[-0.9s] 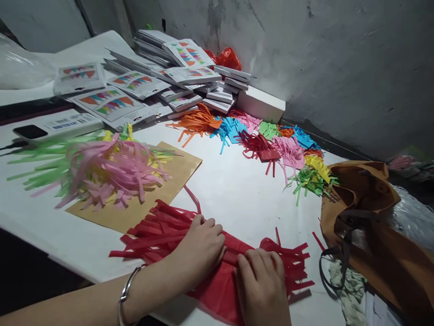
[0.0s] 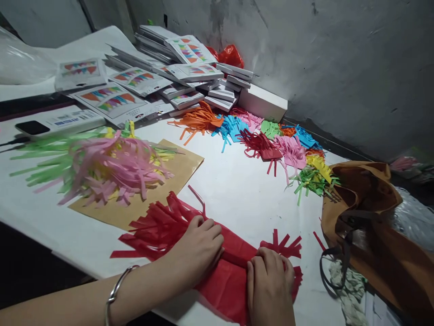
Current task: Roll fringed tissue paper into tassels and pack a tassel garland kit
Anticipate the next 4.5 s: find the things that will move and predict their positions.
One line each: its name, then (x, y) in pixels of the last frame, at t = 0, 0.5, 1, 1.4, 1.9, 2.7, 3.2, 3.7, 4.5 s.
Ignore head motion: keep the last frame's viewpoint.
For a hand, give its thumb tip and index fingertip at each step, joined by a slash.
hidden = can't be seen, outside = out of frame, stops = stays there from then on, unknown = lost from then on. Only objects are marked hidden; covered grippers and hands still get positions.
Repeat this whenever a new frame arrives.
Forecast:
red fringed tissue paper: (229, 260) (227, 261) (229, 262) (232, 262) (230, 262) (237, 263) (234, 255) (254, 260) outside
left hand: (220, 245)/(215, 252) (225, 249)/(223, 255) (222, 252)/(222, 259) (228, 252)/(224, 259) (230, 250)/(227, 257) (234, 255)/(229, 258) (240, 267)/(236, 274) unknown
right hand: (256, 262)/(250, 265) (241, 262)/(231, 263) (249, 271)/(238, 260) (254, 264)/(241, 261) (251, 265)/(236, 266) (255, 262)/(246, 262) (253, 259)/(244, 263) (338, 270)/(325, 260) unknown

